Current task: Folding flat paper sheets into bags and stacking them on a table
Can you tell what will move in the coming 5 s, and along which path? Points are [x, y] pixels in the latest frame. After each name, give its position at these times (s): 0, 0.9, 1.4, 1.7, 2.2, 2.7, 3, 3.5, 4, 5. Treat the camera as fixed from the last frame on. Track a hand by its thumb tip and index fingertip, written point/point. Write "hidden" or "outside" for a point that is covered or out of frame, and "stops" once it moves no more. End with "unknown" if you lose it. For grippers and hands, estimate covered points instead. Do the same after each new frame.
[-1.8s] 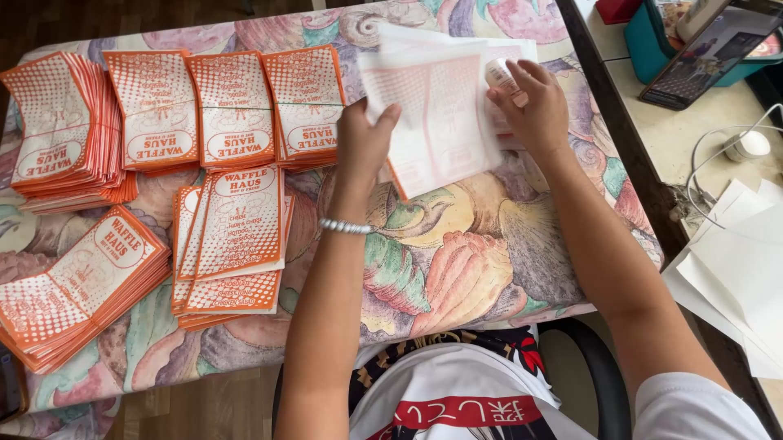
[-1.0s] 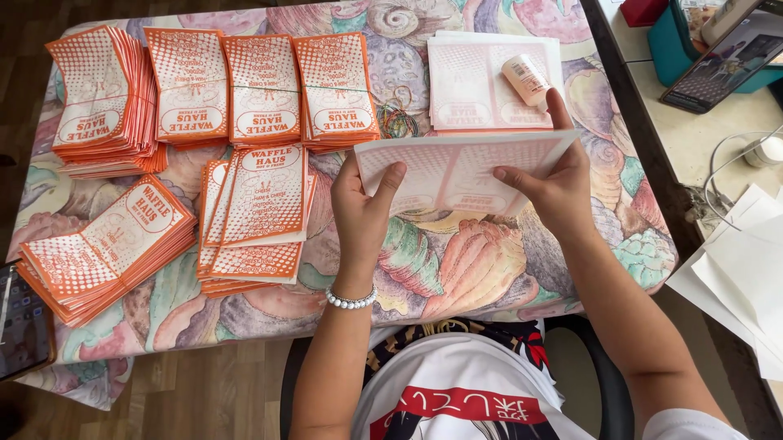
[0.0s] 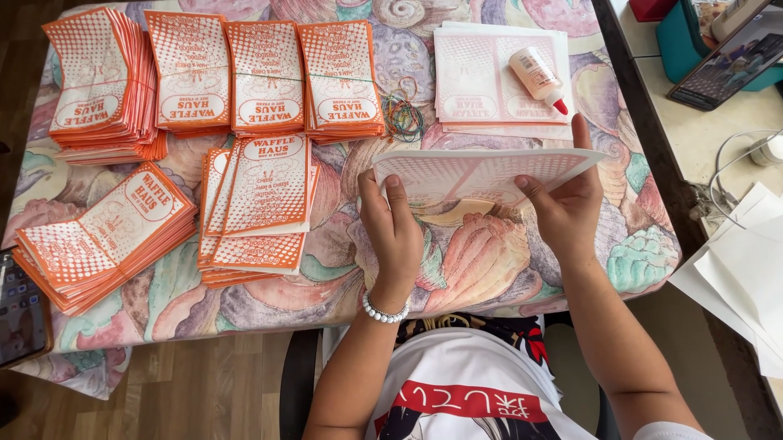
thin batch of orange-printed paper sheets: [480, 177] [480, 175] [481, 182] [480, 177] [480, 174] [469, 180] [464, 178] [470, 178] [478, 172] [471, 177]
left hand: [386, 181]/[392, 174] [382, 184]/[390, 179] [379, 187]/[390, 184] [378, 188]/[386, 181] [381, 187]/[391, 180] [379, 187]/[393, 196] [384, 187]/[398, 203] [379, 186]/[394, 202] [379, 186]/[391, 176] [383, 192]/[396, 207]
right hand: [516, 174]/[588, 110] [513, 178]/[577, 118] [514, 181]/[570, 125] [515, 182]/[564, 131] [516, 184]/[548, 147] [466, 164]/[477, 120] [466, 140]/[466, 142] [536, 192]/[609, 60] [521, 166]/[567, 106] [490, 143]/[487, 142]

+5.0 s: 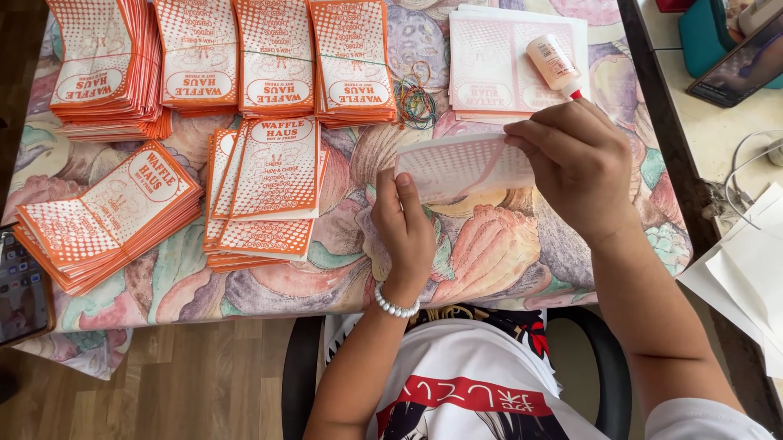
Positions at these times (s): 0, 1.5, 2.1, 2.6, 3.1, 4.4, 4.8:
thin batch of orange-printed paper sheets: [492, 165] [488, 237] stops
left hand: [399, 178]/[411, 195] [410, 198]/[421, 201] [412, 203]/[410, 210] [411, 203]/[410, 204] [388, 200]/[397, 198] [438, 226]/[462, 180] [438, 225]/[465, 181]
right hand: [515, 129]/[512, 129] [475, 186]/[483, 190] [469, 195]/[459, 190] [466, 193]/[447, 190] [469, 195]/[446, 191] [521, 182]/[525, 187] [512, 186]/[511, 184]

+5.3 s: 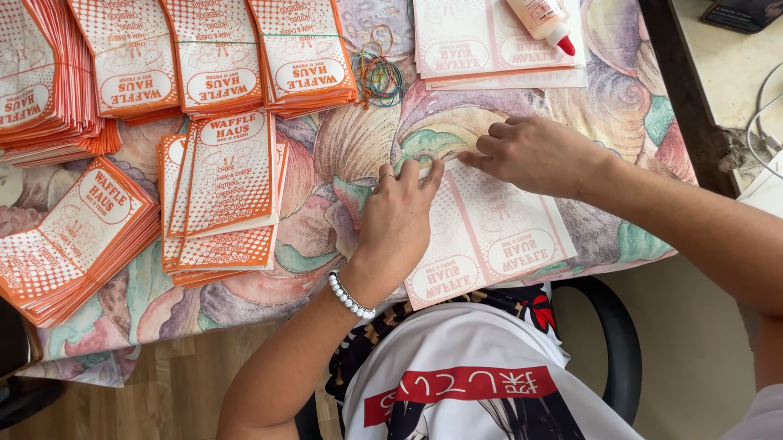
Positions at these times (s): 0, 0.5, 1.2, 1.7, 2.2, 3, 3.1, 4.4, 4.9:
thin batch of orange-printed paper sheets: [469, 224] [469, 224] [472, 224] [471, 224] [474, 220] [478, 226] [476, 228] [447, 231] [446, 230]
left hand: [412, 205]/[434, 164] [430, 201]/[442, 161] [451, 193]/[464, 150] [453, 193]/[464, 155] [457, 171]/[463, 166] [426, 188]/[424, 186] [418, 197]/[416, 195] [370, 196]/[365, 177] [382, 200]/[377, 163]
right hand: [493, 164]/[481, 158] [492, 159]/[501, 159] [518, 154]/[527, 159] [514, 156]/[497, 152] [547, 144]/[523, 141] [481, 128]/[477, 113] [462, 130]/[458, 118] [386, 157]/[382, 148] [393, 154]/[382, 147]

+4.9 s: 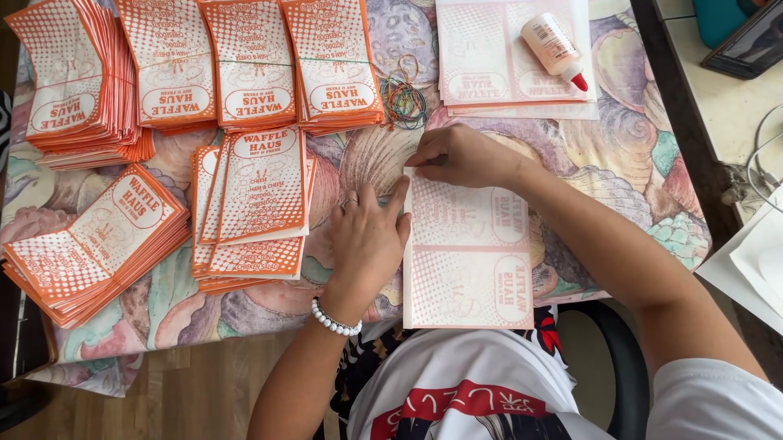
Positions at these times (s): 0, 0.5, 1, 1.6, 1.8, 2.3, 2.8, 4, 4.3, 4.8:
left hand: [408, 216]/[405, 180] [408, 215]/[407, 179] [407, 213]/[400, 184] [406, 218]/[405, 183] [407, 220]/[405, 183] [406, 220]/[406, 183] [426, 213]/[433, 171] [446, 217]/[451, 175] [445, 213]/[453, 178] [443, 213]/[467, 177]
right hand: [420, 173]/[409, 166] [417, 174]/[412, 168] [420, 182]/[422, 184] [445, 187]/[445, 188] [444, 188]/[444, 189] [437, 187]/[437, 184] [466, 186]/[470, 187] [499, 189]/[495, 186] [496, 188]/[490, 184] [511, 190]/[516, 193]

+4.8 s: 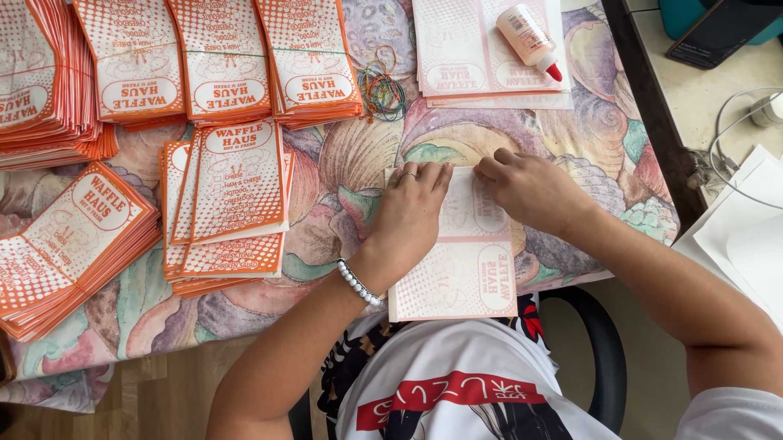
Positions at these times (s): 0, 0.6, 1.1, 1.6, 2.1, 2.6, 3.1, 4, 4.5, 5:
thin batch of orange-printed paper sheets: [450, 240] [450, 240] [450, 239] [457, 242] [476, 240] [488, 203] [493, 204] [485, 231] [473, 228] [471, 215]
left hand: [424, 204]/[447, 167] [426, 204]/[450, 169] [428, 202]/[452, 169] [433, 170]/[444, 161] [446, 176]/[448, 171] [416, 206]/[425, 198] [424, 216]/[426, 199] [396, 200]/[407, 197] [412, 189]/[436, 182] [395, 200]/[401, 208]
right hand: [490, 180]/[495, 183] [492, 185]/[492, 183] [491, 182]/[480, 175] [520, 180]/[508, 176] [494, 231]/[534, 141] [500, 191]/[524, 169] [504, 187]/[527, 170] [538, 217]/[530, 197] [467, 237]/[441, 149] [532, 295]/[485, 155]

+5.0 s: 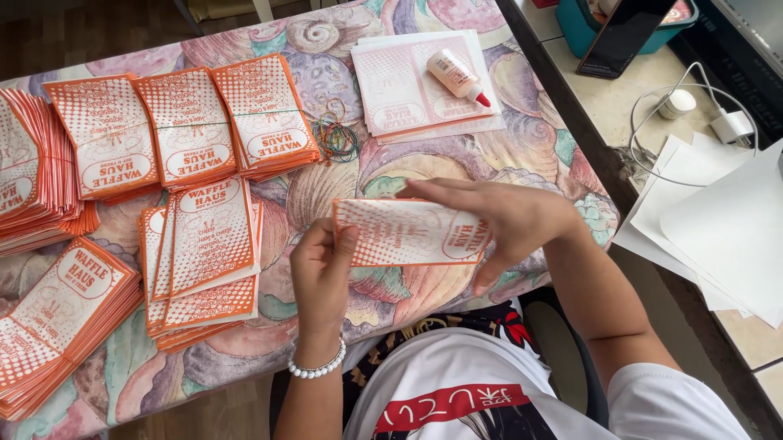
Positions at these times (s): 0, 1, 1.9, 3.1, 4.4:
thin batch of orange-printed paper sheets: [414, 231] [404, 247] [414, 249] [413, 232] [400, 202]
left hand: [348, 229]/[355, 235] [365, 243]/[374, 238] [356, 251]/[351, 241] [348, 221]/[353, 216] [363, 237]/[365, 221]
right hand: [478, 294]/[408, 178] [430, 265]/[398, 150] [437, 213]/[437, 198] [403, 179]/[407, 123] [398, 242]/[393, 244]

